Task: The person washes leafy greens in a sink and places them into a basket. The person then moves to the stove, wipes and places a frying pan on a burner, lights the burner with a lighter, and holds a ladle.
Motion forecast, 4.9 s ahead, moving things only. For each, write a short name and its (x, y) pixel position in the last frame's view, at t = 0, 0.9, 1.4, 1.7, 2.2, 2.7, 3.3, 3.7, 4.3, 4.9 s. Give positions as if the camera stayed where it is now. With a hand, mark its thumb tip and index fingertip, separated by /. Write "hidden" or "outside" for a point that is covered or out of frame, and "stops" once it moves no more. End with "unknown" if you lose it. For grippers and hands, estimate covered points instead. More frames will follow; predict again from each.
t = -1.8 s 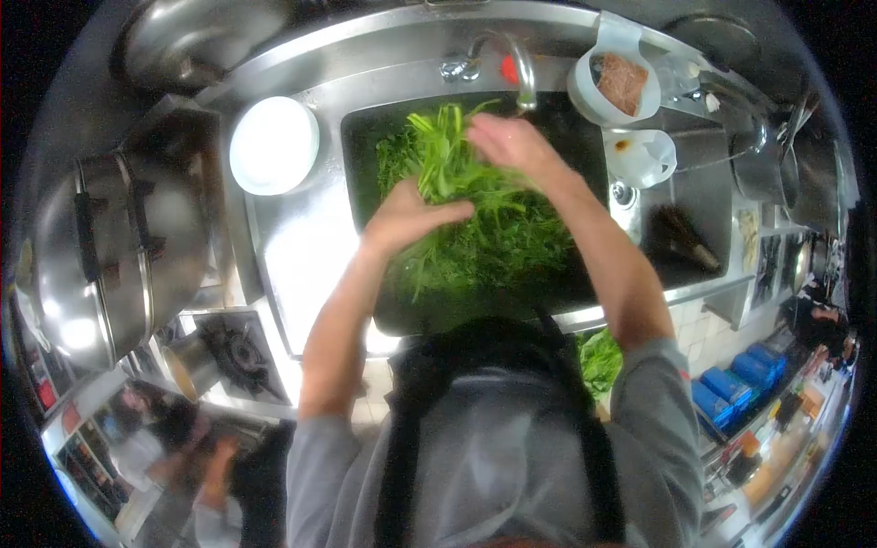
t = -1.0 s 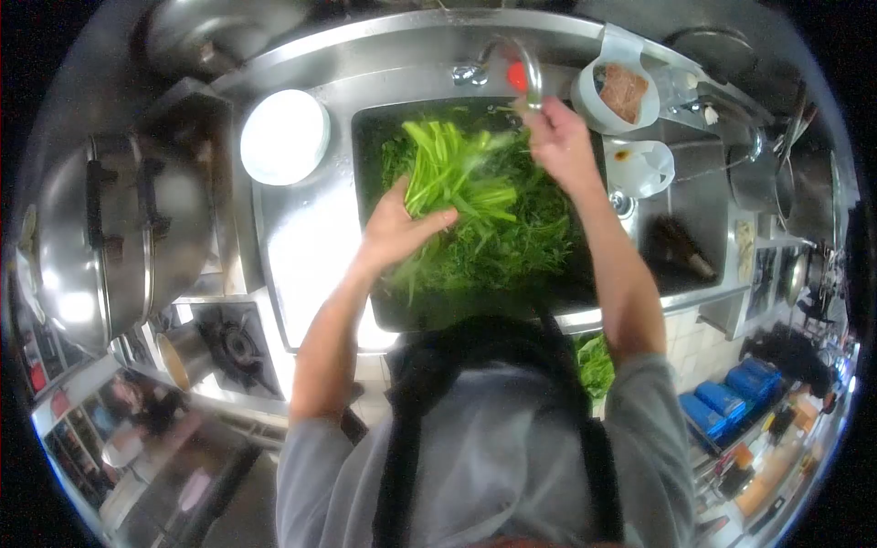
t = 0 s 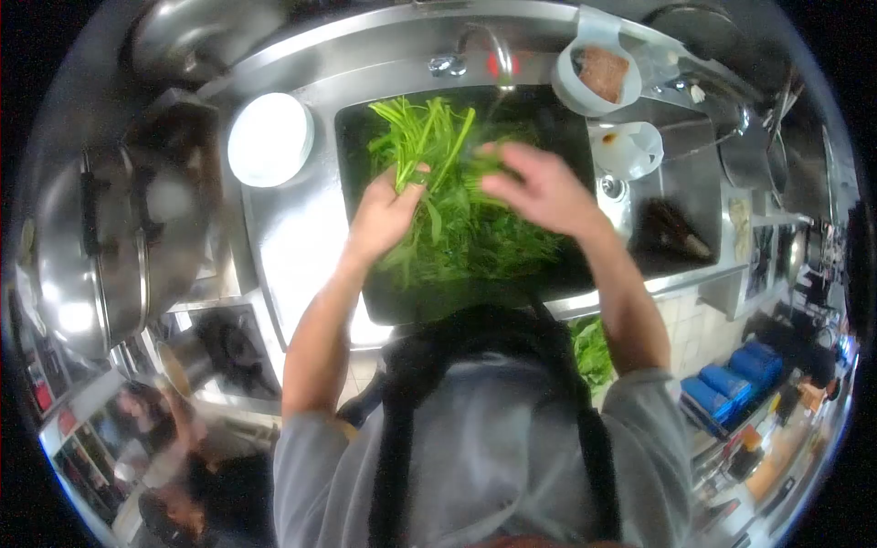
bunch of long-stemmed leafy greens: (418, 158) (438, 173) (433, 178) (434, 172) (459, 212) (434, 215) (442, 209) (461, 213) (426, 180) (409, 191)
left hand: (423, 173)/(420, 170) (446, 195)/(444, 186) (430, 211)/(430, 194) (439, 205)/(445, 193) (456, 259)/(456, 229) (415, 219)/(401, 197) (411, 179)/(409, 191) (474, 218)/(457, 221) (413, 196)/(421, 187) (390, 175)/(395, 167)
right hand: (485, 183)/(486, 158) (451, 224)/(448, 206) (527, 169)/(506, 166) (492, 218)/(480, 200) (491, 232)/(481, 206) (540, 176)/(521, 172) (518, 172)/(516, 167) (480, 203)/(473, 167) (468, 171)/(466, 143) (462, 209)/(464, 193)

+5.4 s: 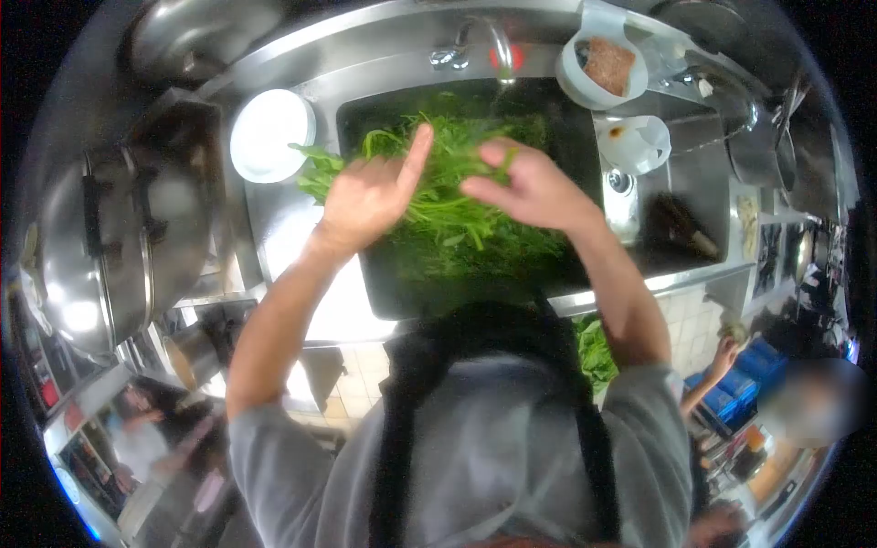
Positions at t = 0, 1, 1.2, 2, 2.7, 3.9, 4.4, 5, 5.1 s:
bunch of long-stemmed leafy greens: (422, 192) (414, 174) (423, 180) (394, 177) (428, 195) (443, 213) (453, 226) (424, 220) (424, 215)
left hand: (395, 175)/(427, 130) (376, 174)/(390, 121) (385, 183)/(397, 132) (412, 204)/(410, 180) (437, 230)/(436, 209) (438, 202)/(433, 224) (430, 222)/(437, 222) (426, 254)/(427, 203) (425, 244)/(426, 197)
right hand: (468, 190)/(474, 169) (472, 192)/(475, 183) (485, 168)/(486, 167) (505, 133)/(492, 130) (480, 159)/(478, 159) (481, 198)/(469, 178) (489, 175)/(469, 152) (519, 133)/(506, 136) (510, 163)/(492, 156)

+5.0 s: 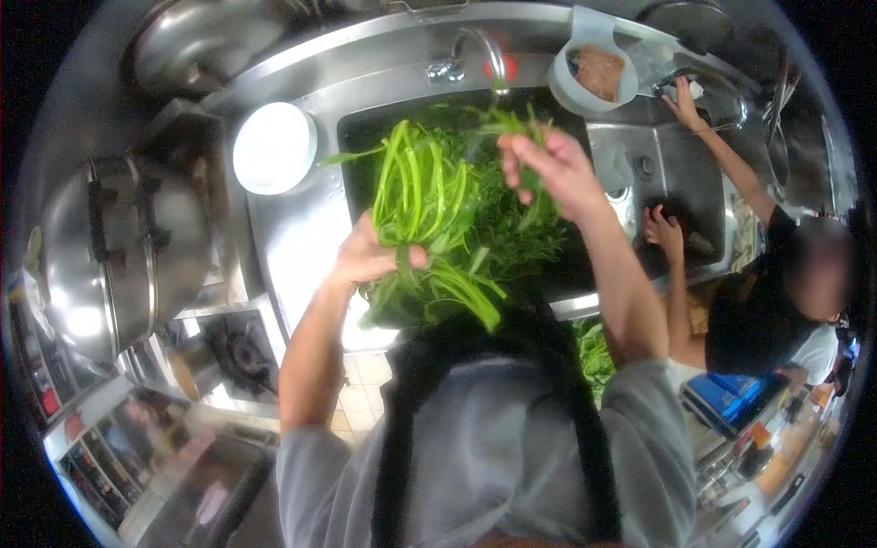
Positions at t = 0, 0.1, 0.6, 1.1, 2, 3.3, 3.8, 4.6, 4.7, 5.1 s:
bunch of long-stemmed leafy greens: (425, 226) (424, 222) (432, 224) (432, 230) (384, 170) (403, 187) (411, 188) (398, 189) (410, 187) (391, 173)
left hand: (427, 258)/(427, 211) (426, 248)/(426, 205) (438, 252)/(436, 238) (434, 277)/(431, 248) (403, 182)/(403, 173) (420, 211)/(419, 199) (421, 225)/(427, 207) (421, 217)/(420, 197) (427, 216)/(430, 199) (411, 200)/(415, 186)
right hand: (513, 141)/(501, 144) (505, 169)/(488, 164) (509, 139)/(498, 136) (470, 133)/(474, 123) (464, 134)/(474, 127) (498, 135)/(489, 141) (441, 189)/(452, 181) (454, 106)/(470, 107) (454, 118)/(468, 110) (499, 142)/(489, 133)

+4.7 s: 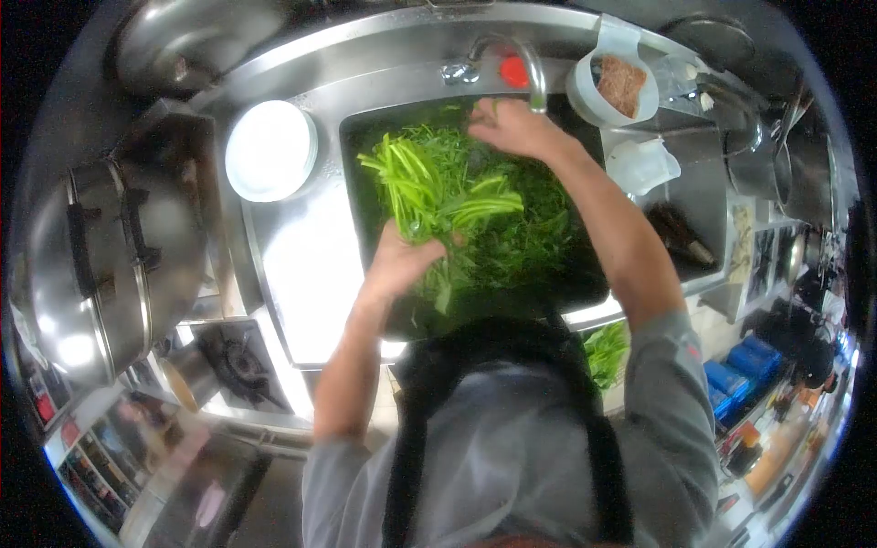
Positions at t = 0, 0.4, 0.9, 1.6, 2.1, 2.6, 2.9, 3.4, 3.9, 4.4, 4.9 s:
bunch of long-stemmed leafy greens: (428, 205) (405, 186) (428, 148) (471, 170) (562, 164) (547, 166) (568, 165) (579, 169) (572, 172) stops
left hand: (446, 237)/(450, 219) (426, 217)/(430, 201) (444, 158)/(444, 153) (479, 194)/(472, 186) (499, 143)/(471, 143) (535, 135)/(515, 137) (538, 127)/(535, 130) (545, 157)/(534, 157) (536, 134)/(524, 127) (531, 143)/(524, 121) (537, 121)/(533, 118)
right hand: (473, 127)/(486, 118) (521, 156)/(509, 145) (504, 147)/(494, 125) (489, 211)/(481, 181) (553, 166)/(536, 159) (539, 169)/(518, 164) (562, 171)/(541, 161) (571, 178)/(556, 172) (566, 178)/(555, 160) (560, 175)/(556, 155) (561, 175)/(562, 152)

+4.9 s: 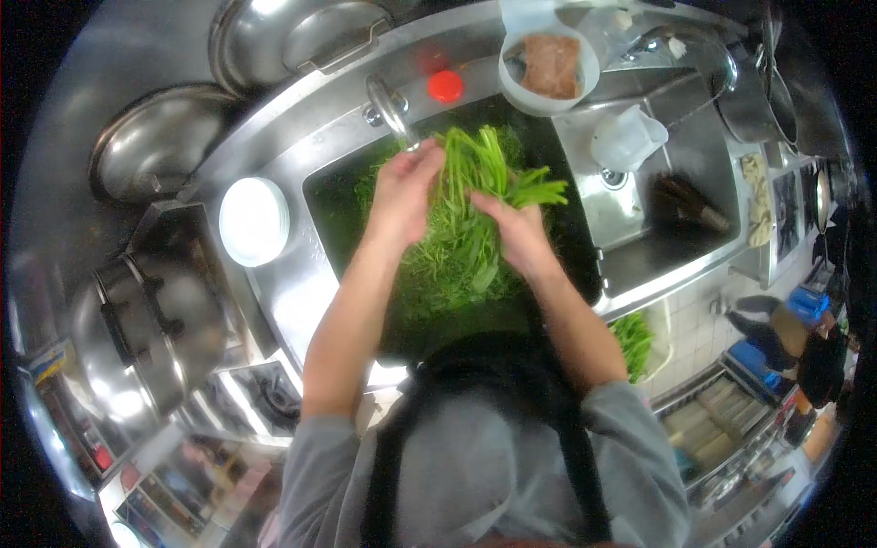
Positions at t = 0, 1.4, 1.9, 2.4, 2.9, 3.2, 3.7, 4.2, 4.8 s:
bunch of long-stemmed leafy greens: (488, 185) (478, 183) (478, 183) (478, 182) (506, 185) (498, 181) (467, 170) (467, 155) (448, 182)
left hand: (437, 149)/(442, 143) (430, 150)/(438, 141) (421, 153)/(436, 143) (437, 151)/(443, 140) (374, 140)/(384, 137) (430, 138)/(441, 137) (425, 141)/(432, 136) (431, 212)/(419, 207) (418, 174)/(415, 167)
right hand: (476, 197)/(483, 167) (461, 196)/(469, 167) (466, 193)/(467, 165) (465, 193)/(469, 167) (503, 179)/(503, 167) (474, 186)/(480, 170) (445, 189)/(452, 169) (435, 168)/(443, 155) (437, 185)/(432, 174)

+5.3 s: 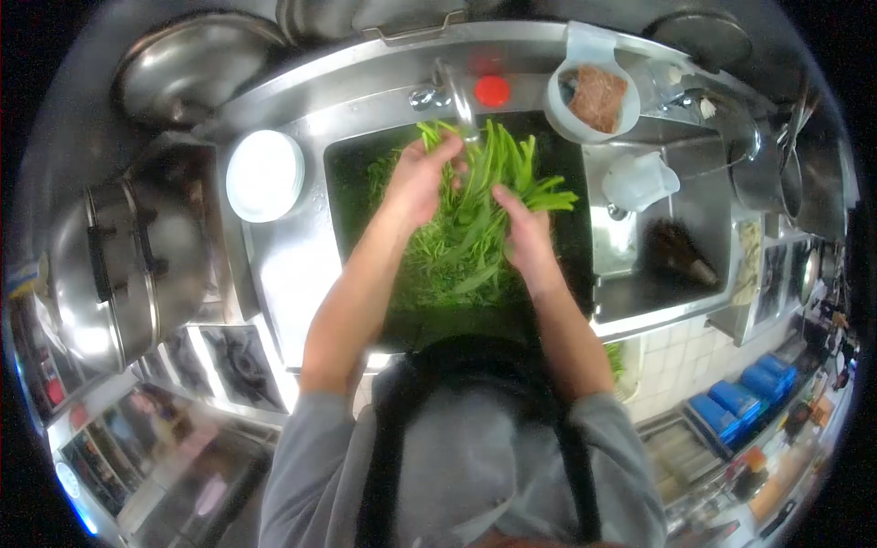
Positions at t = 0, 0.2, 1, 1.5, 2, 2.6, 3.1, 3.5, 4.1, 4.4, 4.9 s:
bunch of long-stemmed leafy greens: (502, 181) (502, 180) (493, 195) (493, 190) (494, 213) (492, 190) (511, 189) (550, 197) (519, 192) (516, 192) (510, 201)
left hand: (456, 140)/(461, 135) (462, 145)/(465, 135) (470, 168)/(455, 133) (466, 137)/(469, 135) (423, 120)/(419, 115) (443, 146)/(448, 148) (486, 153)/(489, 158) (424, 129)/(428, 131) (483, 148)/(486, 141) (484, 154)/(488, 149) (492, 189)/(487, 173)
right hand: (497, 189)/(502, 171) (495, 193)/(496, 177) (474, 205)/(482, 182) (473, 208)/(481, 178) (482, 223)/(487, 206) (482, 201)/(484, 184) (495, 194)/(498, 176) (530, 188)/(528, 175) (498, 191)/(501, 175) (493, 193)/(498, 178) (494, 217)/(493, 190)

